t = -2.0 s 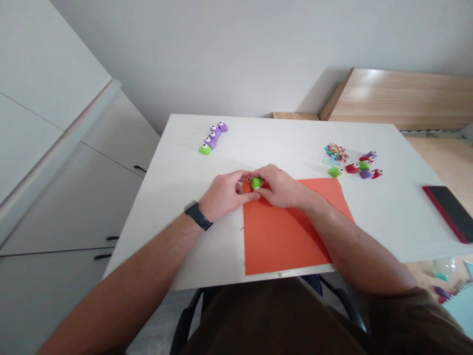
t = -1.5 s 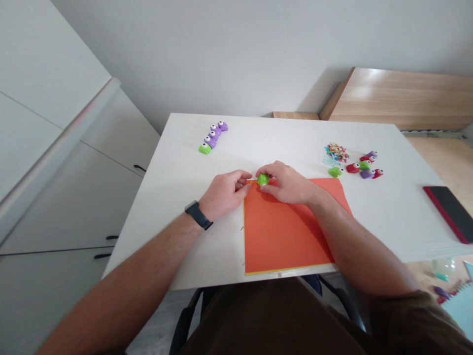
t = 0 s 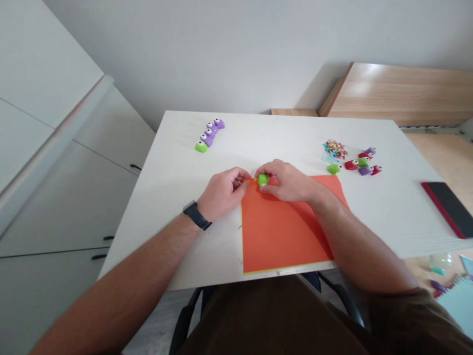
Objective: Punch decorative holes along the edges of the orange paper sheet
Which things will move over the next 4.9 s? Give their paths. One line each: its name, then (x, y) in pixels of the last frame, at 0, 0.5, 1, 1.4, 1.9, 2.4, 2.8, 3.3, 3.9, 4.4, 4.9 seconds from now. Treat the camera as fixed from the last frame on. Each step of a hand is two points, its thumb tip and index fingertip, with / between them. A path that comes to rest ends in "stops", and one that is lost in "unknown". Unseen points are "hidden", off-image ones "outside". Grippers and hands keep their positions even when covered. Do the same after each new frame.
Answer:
left hand: (250, 183)/(252, 181) (250, 182)/(252, 181) (251, 183)/(253, 181) (253, 184)/(253, 181) (255, 186)/(252, 180) (266, 193)/(259, 174) (265, 192)/(260, 175) stops

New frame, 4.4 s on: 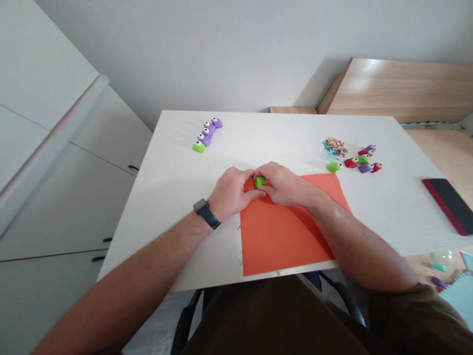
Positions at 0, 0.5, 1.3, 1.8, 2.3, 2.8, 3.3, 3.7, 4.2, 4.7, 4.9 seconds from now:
green frog-shaped paper punch: (260, 181) (261, 181) (264, 176) (270, 163) (279, 155) (308, 148) (299, 152) (310, 145) (311, 148) (317, 146) (310, 145)
left hand: (263, 191)/(257, 182) (263, 192)/(258, 179) (253, 187)/(254, 177) (254, 188)/(255, 188) stops
right hand: (262, 188)/(256, 184) (262, 188)/(256, 183) (265, 184)/(258, 176) (269, 167)/(265, 163) (284, 146)/(276, 160) (307, 139)/(306, 154) (303, 141)/(299, 159) (314, 133)/(308, 150) stops

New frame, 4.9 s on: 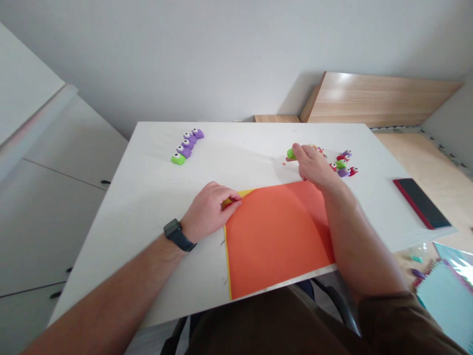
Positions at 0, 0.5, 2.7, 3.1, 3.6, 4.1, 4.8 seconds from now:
green frog-shaped paper punch: (291, 154) (288, 159) (298, 158) (298, 158) (294, 158) (284, 165) (265, 178)

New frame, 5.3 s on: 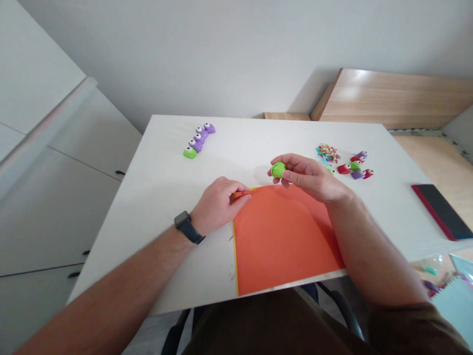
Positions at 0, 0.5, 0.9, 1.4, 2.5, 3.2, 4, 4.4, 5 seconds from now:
green frog-shaped paper punch: (278, 170) (272, 174) (265, 183) (266, 185) (264, 189) stops
right hand: (284, 174)/(274, 164) (274, 179)/(266, 167) (268, 192)/(257, 178) (269, 193)/(258, 180) (267, 198)/(255, 186) (265, 199)/(255, 189) stops

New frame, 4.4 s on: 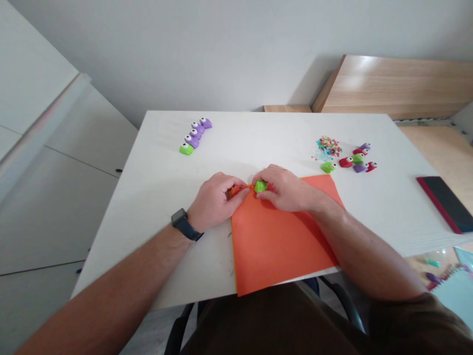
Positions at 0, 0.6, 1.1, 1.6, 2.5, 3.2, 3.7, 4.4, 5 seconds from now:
left hand: (246, 191)/(246, 190) (247, 191)/(246, 190) (248, 192)/(246, 190) (258, 199)/(251, 180) (262, 198)/(256, 182) (263, 198)/(257, 179) (260, 196)/(253, 179) (251, 188)/(253, 181) (251, 189)/(254, 182)

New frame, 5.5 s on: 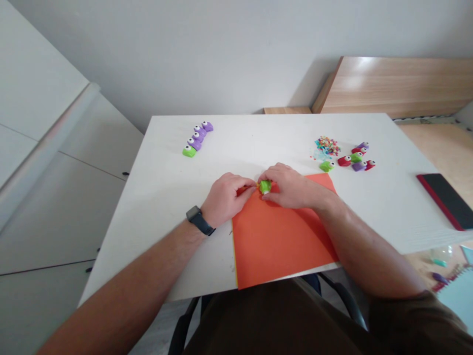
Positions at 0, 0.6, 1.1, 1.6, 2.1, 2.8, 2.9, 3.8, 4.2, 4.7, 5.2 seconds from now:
left hand: (254, 188)/(257, 189) (255, 188)/(256, 188) (258, 191)/(256, 186) (267, 199)/(262, 180) (268, 197)/(262, 182) (268, 198)/(263, 180) (268, 199)/(262, 179) (255, 187)/(258, 181) stops
right hand: (265, 196)/(261, 187) (265, 195)/(260, 189) (267, 193)/(261, 189) (268, 193)/(263, 189) (267, 194)/(263, 189) (266, 193)/(262, 188) (266, 193)/(261, 187) (276, 191)/(268, 186) stops

